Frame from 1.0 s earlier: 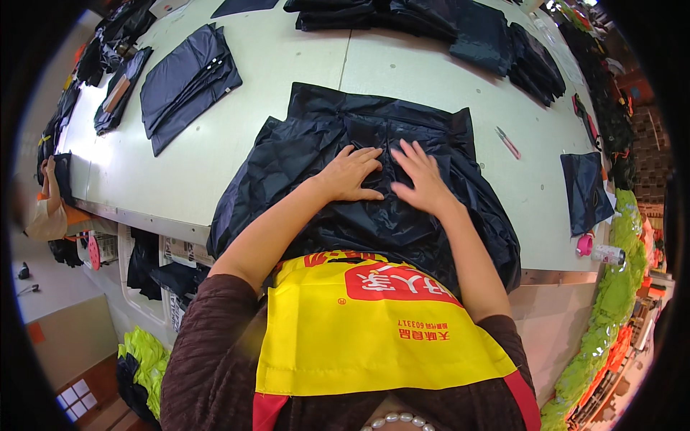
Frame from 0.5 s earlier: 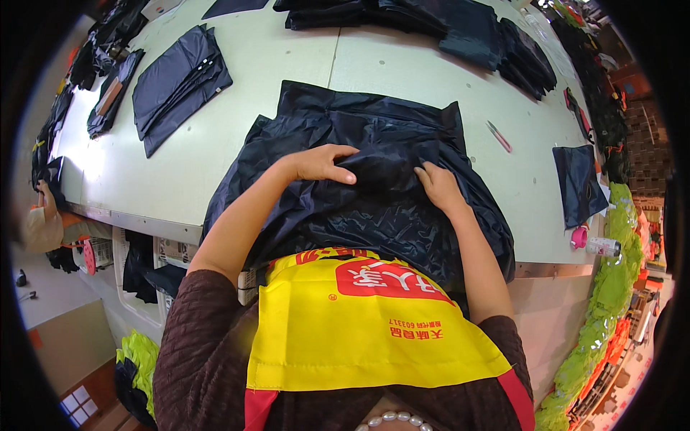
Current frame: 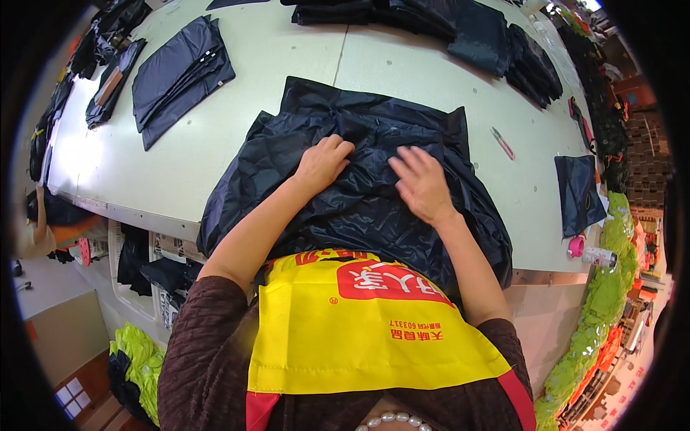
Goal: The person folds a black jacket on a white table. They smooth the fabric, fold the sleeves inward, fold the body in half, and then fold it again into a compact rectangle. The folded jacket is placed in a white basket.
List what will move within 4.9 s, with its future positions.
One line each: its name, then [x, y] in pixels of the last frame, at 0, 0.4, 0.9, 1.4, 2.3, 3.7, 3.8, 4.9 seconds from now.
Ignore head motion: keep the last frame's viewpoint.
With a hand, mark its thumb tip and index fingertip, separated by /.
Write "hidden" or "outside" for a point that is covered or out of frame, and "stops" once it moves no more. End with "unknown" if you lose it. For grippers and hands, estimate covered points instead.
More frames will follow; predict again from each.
black jacket: [359, 184] [359, 184] [358, 183] [359, 183] [359, 182] [347, 174] stops
left hand: [348, 162]/[350, 150] [365, 187]/[364, 178] [374, 174]/[364, 172] [374, 176]/[370, 169] [378, 161]/[379, 149] [374, 131]/[382, 119] [373, 132]/[381, 120] [381, 119]/[381, 113]
right hand: [402, 184]/[398, 158] [391, 195]/[385, 173] [393, 185]/[393, 175] [391, 178]/[391, 172] [394, 160]/[394, 155] [377, 112]/[378, 107] [375, 112]/[376, 107] [374, 96]/[371, 94]

